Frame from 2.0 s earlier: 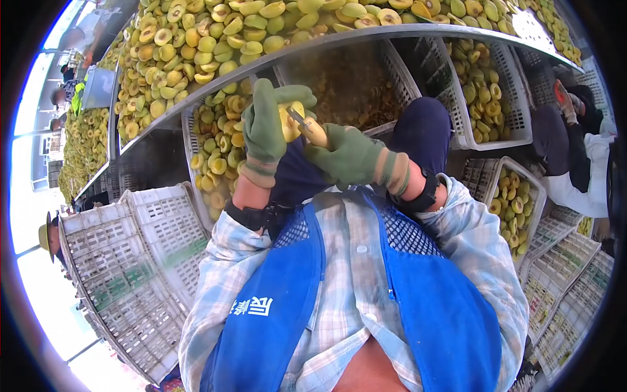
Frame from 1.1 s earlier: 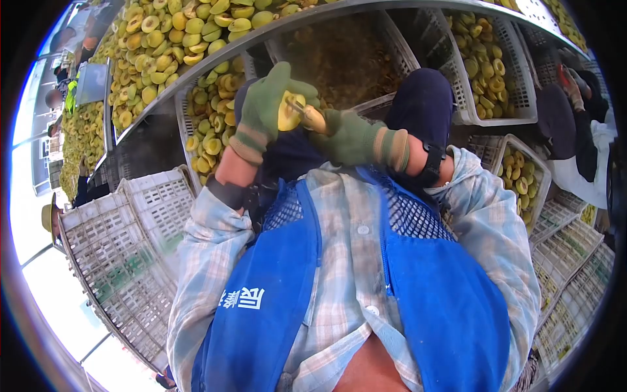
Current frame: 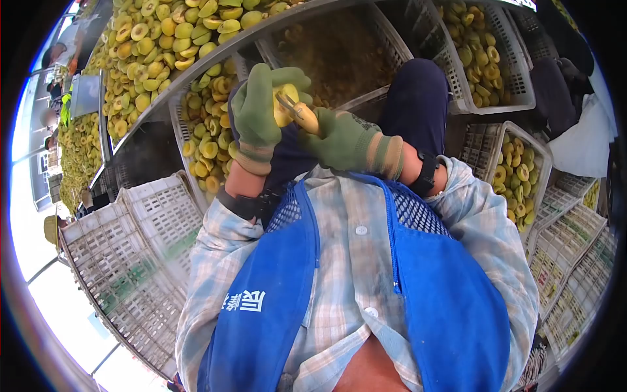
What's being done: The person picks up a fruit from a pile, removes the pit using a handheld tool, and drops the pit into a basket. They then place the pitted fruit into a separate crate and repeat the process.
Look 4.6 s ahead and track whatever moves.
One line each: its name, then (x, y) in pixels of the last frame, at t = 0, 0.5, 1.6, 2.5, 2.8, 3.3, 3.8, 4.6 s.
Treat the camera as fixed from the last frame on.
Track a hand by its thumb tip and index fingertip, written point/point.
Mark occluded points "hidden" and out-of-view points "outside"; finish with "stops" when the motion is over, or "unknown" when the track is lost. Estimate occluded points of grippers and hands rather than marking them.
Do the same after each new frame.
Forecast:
wooden-handled pitting tool: (304, 117) (311, 120) (297, 107) (306, 126) (311, 125) (312, 128) (309, 109) (305, 74)
yellow-green fruit half: (284, 105) (293, 110) (277, 94) (289, 114) (296, 113) (295, 117) (303, 100) (298, 69)
left hand: (271, 74)/(292, 72) (303, 90)/(306, 73) (246, 77)/(276, 62) (284, 84)/(306, 87) (291, 83)/(317, 87) (284, 87)/(310, 84) (286, 76)/(303, 69) (289, 49)/(297, 43)
right hand: (303, 140)/(307, 133) (315, 142)/(318, 136) (286, 132)/(288, 135) (301, 150)/(300, 148) (308, 152)/(305, 147) (310, 154)/(308, 157) (309, 123)/(295, 137) (302, 89)/(290, 101)

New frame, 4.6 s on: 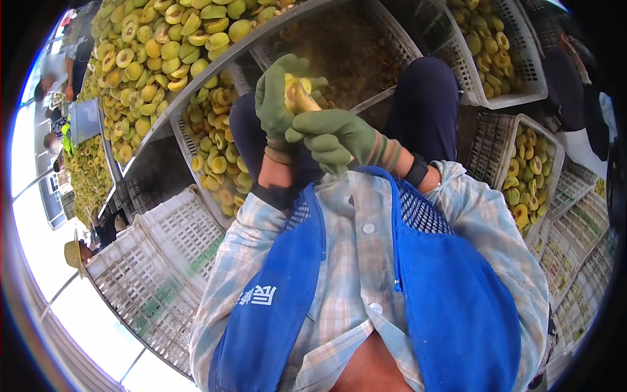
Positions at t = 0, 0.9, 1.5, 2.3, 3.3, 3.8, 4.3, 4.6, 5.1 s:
wooden-handled pitting tool: (305, 103) (327, 74) (318, 82) (288, 91) (301, 129) (299, 111) (311, 95) (339, 77) (326, 95)
yellow-green fruit half: (296, 92) (286, 80) hidden hidden hidden hidden hidden hidden hidden
yellow-green fruit half: hidden hidden (183, 53) (247, 68) (279, 97) (279, 85) (280, 71) (219, 92) hidden
left hand: (284, 73)/(292, 60) (267, 58)/(282, 53) (191, 64)/(180, 59) (212, 66)/(246, 42) (253, 89)/(273, 63) (252, 81)/(267, 53) (252, 70)/(260, 43) (199, 89)/(206, 75) (197, 33)/(180, 29)
right hand: (303, 120)/(292, 136) (314, 99)/(316, 106) (307, 94)/(307, 107) (277, 114)/(289, 119) (294, 153)/(302, 160) (294, 135)/(298, 156) (315, 101)/(303, 135) (326, 92)/(331, 104) (314, 106)/(321, 118)

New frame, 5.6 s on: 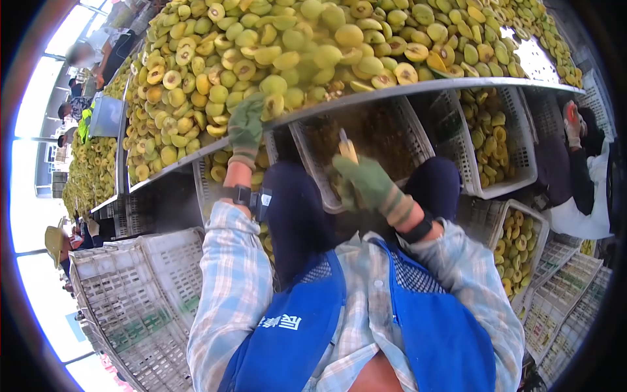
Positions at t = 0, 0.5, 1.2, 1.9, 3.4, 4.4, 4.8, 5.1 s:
wooden-handled pitting tool: (348, 151) (363, 168) (358, 196) (346, 214) (338, 226) (354, 167) (349, 132) (354, 140)
yellow-green fruit half: hidden (287, 94) (330, 180) (328, 196) (325, 196) (284, 155) hidden hidden
brown fruit pit: hidden hidden (330, 180) (325, 198) (322, 201) (351, 153) (342, 115) hidden
left hand: (258, 101)/(258, 93) (292, 92)/(279, 84) (304, 162)/(332, 143) (309, 178)/(329, 158) (307, 178)/(327, 163) (265, 140)/(273, 127) (263, 106)/(251, 82) (289, 75)/(284, 66)
right hand: (339, 160)/(332, 172) (351, 173)/(347, 183) (348, 213)/(343, 220) (337, 236)/(335, 237) (334, 248)/(328, 256) (350, 169)/(337, 187) (349, 134)/(323, 150) (349, 134)/(337, 146)

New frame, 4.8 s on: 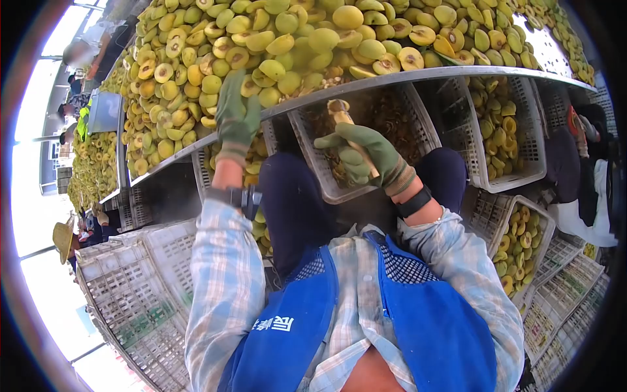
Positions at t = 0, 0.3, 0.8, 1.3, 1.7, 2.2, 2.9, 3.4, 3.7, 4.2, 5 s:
wooden-handled pitting tool: (346, 124) (353, 131) (350, 137) (350, 190) (342, 204) (339, 210) (343, 198) (345, 211) (340, 210) (339, 218) (337, 230)
yellow-green fruit half: (272, 70) (282, 66) (314, 119) (326, 170) (323, 186) (325, 196) (327, 185) (334, 195) (331, 199) stops
brown fruit pit: hidden hidden (311, 118) (330, 167) hidden hidden hidden hidden hidden hidden hidden
left hand: (255, 97)/(240, 73) (282, 62)/(277, 52) (285, 101)/(318, 96) (290, 154)/(322, 126) (296, 174)/(321, 147) (301, 194)/(316, 157) (304, 166)/(327, 144) (316, 177)/(337, 158) (326, 185)/(343, 167) (327, 178)/(349, 173) (325, 182)/(346, 171)
right hand: (346, 127)/(318, 145) (348, 125)/(335, 138) (340, 148)/(336, 158) (338, 207)/(337, 208) (330, 223)/(333, 222) (326, 232)/(322, 228) (337, 218)/(346, 204) (339, 240)/(337, 232) (339, 235)/(341, 220) (338, 238)/(338, 227) (328, 249)/(327, 257)

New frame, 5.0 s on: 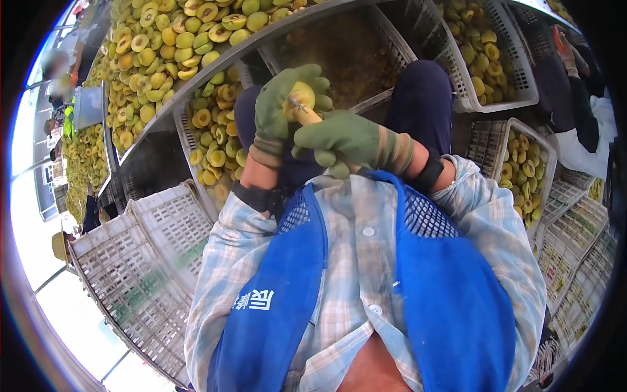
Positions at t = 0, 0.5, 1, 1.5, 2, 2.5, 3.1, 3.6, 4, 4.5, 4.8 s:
wooden-handled pitting tool: (308, 118) (311, 101) (306, 95) (311, 69) (287, 73) (328, 69) (308, 41) (290, 64) (293, 89) (295, 102) (296, 108)
yellow-green fruit half: (300, 99) (302, 85) (301, 77) (277, 70) (243, 76) hidden hidden hidden hidden hidden hidden
yellow-green fruit half: (233, 22) (233, 22) (233, 22) (233, 22) (233, 22) (233, 22) (235, 17) (260, 55) (269, 77) (276, 89) (276, 95)
brown fruit pit: hidden hidden hidden (303, 53) (269, 61) hidden hidden hidden hidden hidden hidden
left hand: (289, 73)/(313, 68) (290, 61)/(308, 57) (289, 54)/(303, 50) (262, 49)/(281, 44) (227, 61)/(242, 53) (179, 72)/(169, 70) (246, 21)/outside (221, 43)/(254, 17) (237, 55)/(275, 35) (287, 75)/(288, 56) (275, 75)/(294, 66)
right hand: (300, 140)/(302, 155) (303, 126)/(311, 134) (308, 119)/(315, 112) (298, 92)/(302, 93) (285, 58)/(270, 83) (318, 52)/(305, 72) (301, 47)/(297, 61) (276, 79)/(277, 87) (279, 113)/(285, 116) (285, 129)/(300, 129) (291, 140)/(297, 125)

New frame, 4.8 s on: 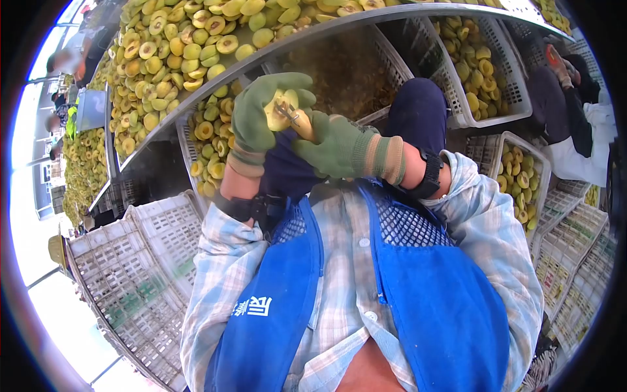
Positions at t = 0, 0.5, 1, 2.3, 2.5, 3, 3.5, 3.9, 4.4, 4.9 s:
wooden-handled pitting tool: (300, 122) (303, 112) (291, 121) (286, 141) (281, 133) (277, 123) (327, 94) (327, 113) (320, 114) (326, 113)
yellow-green fruit half: (281, 110) (285, 105) (272, 103) (275, 114) (276, 109) (282, 103) (219, 124) hidden hidden hidden
left hand: (282, 91)/(300, 83) (265, 94)/(276, 79) (252, 91)/(268, 68) (250, 102)/(273, 83) (251, 99)/(274, 78) (263, 95)/(269, 78) (194, 121)/(207, 109) (198, 118)/(196, 116) (217, 114)/(209, 108) (206, 118)/(196, 112)
right hand: (295, 152)/(300, 139) (288, 136)/(288, 134) (281, 153)/(282, 143) (281, 164)/(293, 171) (279, 152)/(279, 166) (281, 131)/(263, 148) (315, 94)/(308, 109) (315, 111)/(314, 123) (310, 110)/(313, 125) (315, 109)/(319, 123)

